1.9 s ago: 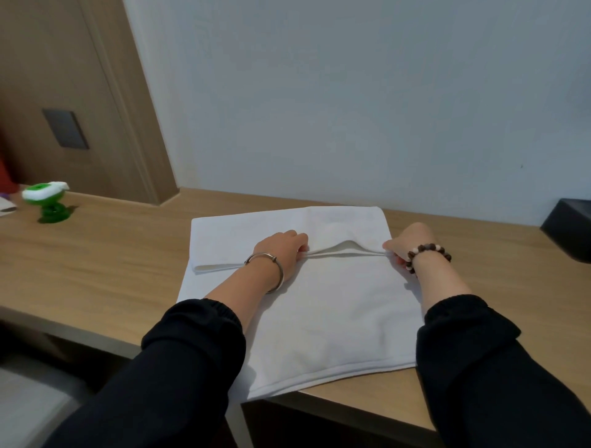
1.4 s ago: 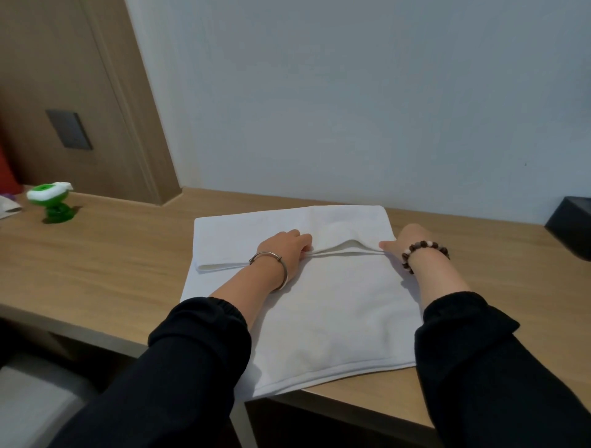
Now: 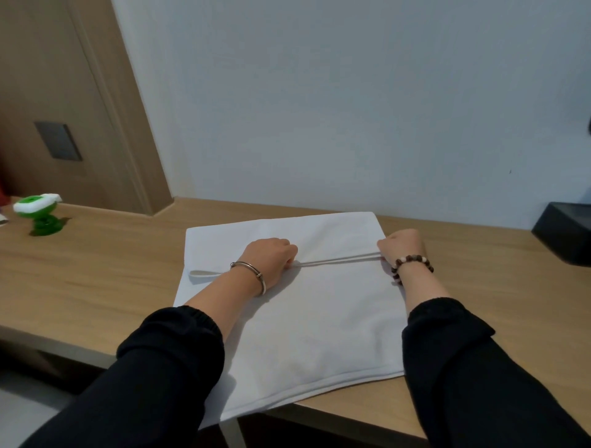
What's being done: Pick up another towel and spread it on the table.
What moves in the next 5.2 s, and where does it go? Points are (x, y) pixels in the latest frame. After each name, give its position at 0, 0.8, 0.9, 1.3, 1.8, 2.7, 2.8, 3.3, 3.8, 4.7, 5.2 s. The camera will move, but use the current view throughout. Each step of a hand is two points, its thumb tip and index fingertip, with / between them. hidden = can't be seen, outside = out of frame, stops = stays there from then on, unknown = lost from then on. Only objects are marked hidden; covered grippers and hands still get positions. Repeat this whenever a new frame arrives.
white towel: (303, 305) (310, 303) (310, 303) (304, 306) (308, 302) (299, 299) (300, 300) (299, 300) (295, 300) (298, 301) (299, 292)
left hand: (284, 255)/(288, 258) (290, 256)/(285, 262) (290, 256)/(285, 262) (276, 256)/(281, 259) (275, 259)/(278, 263) (201, 270)/(202, 273) (201, 271)/(200, 276) (275, 247)/(277, 228) (253, 246)/(253, 227) (202, 259)/(207, 259) (195, 248)/(197, 242)
right hand: (390, 249)/(388, 251) (385, 245)/(397, 256) (384, 244)/(395, 255) (394, 253)/(395, 260) (331, 232)/(331, 208) (308, 241)/(315, 222) (308, 242)/(315, 223) (309, 242)/(313, 225) (272, 242)/(268, 226) (250, 244)/(250, 226) (252, 245)/(250, 228)

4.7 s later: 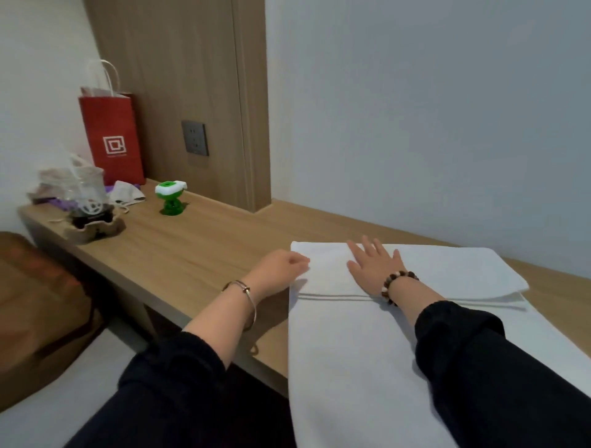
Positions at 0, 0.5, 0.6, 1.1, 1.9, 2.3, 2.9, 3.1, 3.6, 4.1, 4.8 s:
white towel: (397, 333) (398, 323) (398, 322) (395, 319) (392, 321) (394, 322) (400, 332) (394, 333) (384, 329) (385, 280) (407, 315)
left hand: (306, 266)/(308, 267) (296, 252)/(298, 247) (293, 250)/(296, 247) (294, 248)/(299, 245) (307, 239)/(304, 246) (297, 244)/(300, 224) (340, 262)/(326, 240) (338, 263)/(326, 240) (323, 262)/(317, 249) (308, 204)/(311, 198) (291, 322)/(294, 318)
right hand: (350, 260)/(349, 241) (351, 261)/(348, 243) (351, 261)/(349, 243) (352, 262)/(351, 243) (353, 263)/(352, 243) (351, 261)/(352, 242) (367, 258)/(366, 242) (430, 257)/(433, 241) (419, 264)/(406, 251) (436, 210)/(438, 205) (481, 328)/(470, 319)

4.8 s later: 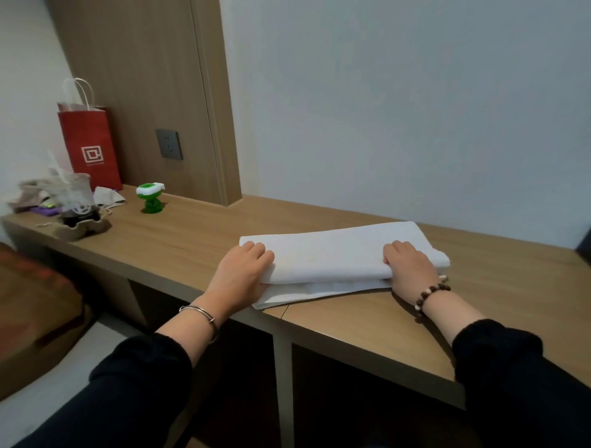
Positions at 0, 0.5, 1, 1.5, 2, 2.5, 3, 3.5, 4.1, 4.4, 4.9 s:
white towel: (342, 260) (339, 266) (341, 262) (348, 259) (350, 258) (347, 257) (346, 258) (322, 262) (323, 265) stops
left hand: (258, 273)/(260, 270) (284, 312)/(274, 303) (269, 308)/(269, 288) (258, 293)/(250, 267) (255, 289)/(247, 262) (252, 292)/(259, 266) (253, 280)/(254, 281) (298, 262)/(299, 246) (300, 263)/(298, 245) stops
right hand: (395, 267)/(386, 261) (393, 265)/(385, 258) (317, 283)/(289, 269) (308, 262)/(286, 256) (321, 284)/(299, 277) (305, 274)/(285, 265) (350, 272)/(329, 257) (332, 281)/(314, 262) (396, 276)/(391, 268) (386, 273)/(384, 271) (323, 249)/(327, 237)

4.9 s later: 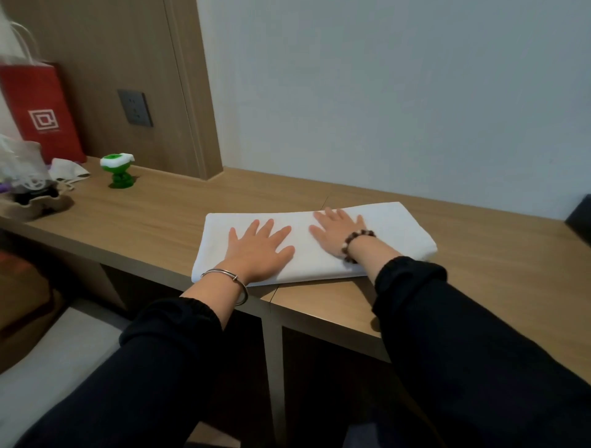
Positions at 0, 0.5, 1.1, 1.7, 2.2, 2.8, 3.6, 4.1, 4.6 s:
white towel: (314, 244) (310, 247) (316, 247) (322, 222) (300, 147) (307, 232) (304, 234) stops
left hand: (291, 244)/(289, 223) (238, 230)/(223, 216) (265, 292)/(267, 249) (219, 173)/(226, 132) (298, 173)/(284, 131) (295, 255)/(292, 230) (258, 271)/(260, 269) (267, 260)/(263, 257) (266, 259)/(264, 258)
right hand: (313, 225)/(317, 212) (374, 221)/(380, 209) (291, 255)/(287, 237) (280, 212)/(275, 211) (334, 141)/(339, 153) (326, 234)/(326, 215) (318, 240)/(306, 227) (400, 217)/(404, 235) (400, 217)/(401, 233)

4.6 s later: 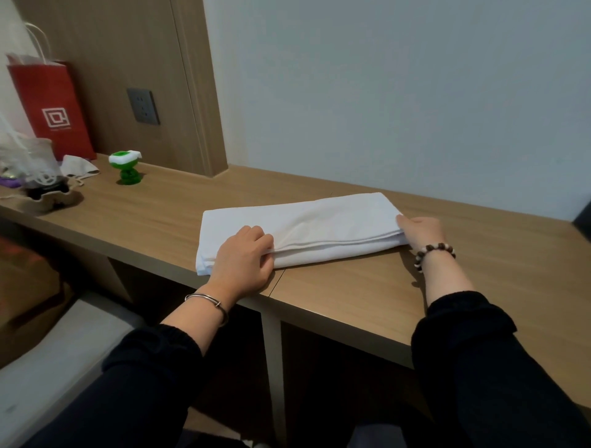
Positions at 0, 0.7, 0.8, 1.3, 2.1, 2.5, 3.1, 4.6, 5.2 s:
white towel: (303, 232) (305, 233) (303, 233) (302, 233) (301, 233) (302, 236) (297, 243) (311, 228) (309, 228)
left hand: (267, 255)/(264, 254) (304, 245)/(294, 240) (321, 243)/(315, 238) (330, 244)/(324, 236) (316, 231)/(318, 239) (323, 247)/(320, 251) (333, 248)/(328, 254) (328, 247)/(325, 246) (327, 240)/(326, 244)
right hand: (401, 215)/(403, 232) (405, 226)/(407, 244) (406, 228)/(407, 244) (406, 231)/(411, 242) (407, 233)/(411, 241) (405, 224)/(408, 234) (406, 229)/(410, 245) (349, 243)/(345, 246) (384, 224)/(385, 236)

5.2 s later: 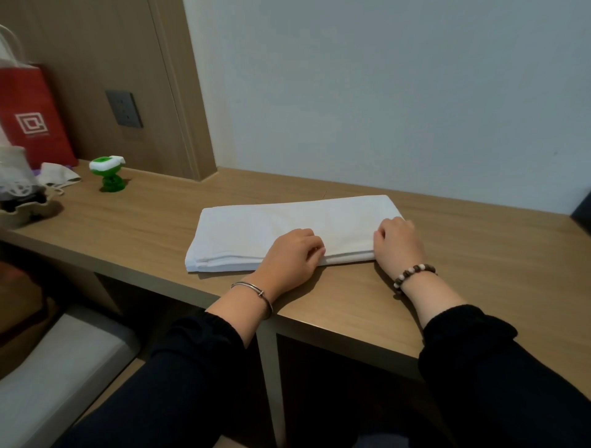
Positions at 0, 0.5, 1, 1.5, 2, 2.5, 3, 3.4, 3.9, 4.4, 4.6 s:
left hand: (321, 245)/(321, 249) (277, 241)/(274, 220) (224, 255)/(225, 237) (206, 268)/(192, 258) (203, 262)/(203, 252) (193, 260)/(194, 259) (211, 263)/(208, 250) (215, 264)/(207, 256) (212, 259)/(209, 259) (182, 257)/(187, 258) (175, 256)/(184, 255)
right hand: (381, 225)/(382, 238) (354, 226)/(355, 212) (285, 224)/(286, 210) (229, 254)/(228, 244) (231, 232)/(227, 230) (225, 248)/(218, 250) (223, 256)/(217, 258) (229, 252)/(223, 258) (240, 264)/(243, 254) (264, 253)/(265, 255) (263, 241)/(263, 247)

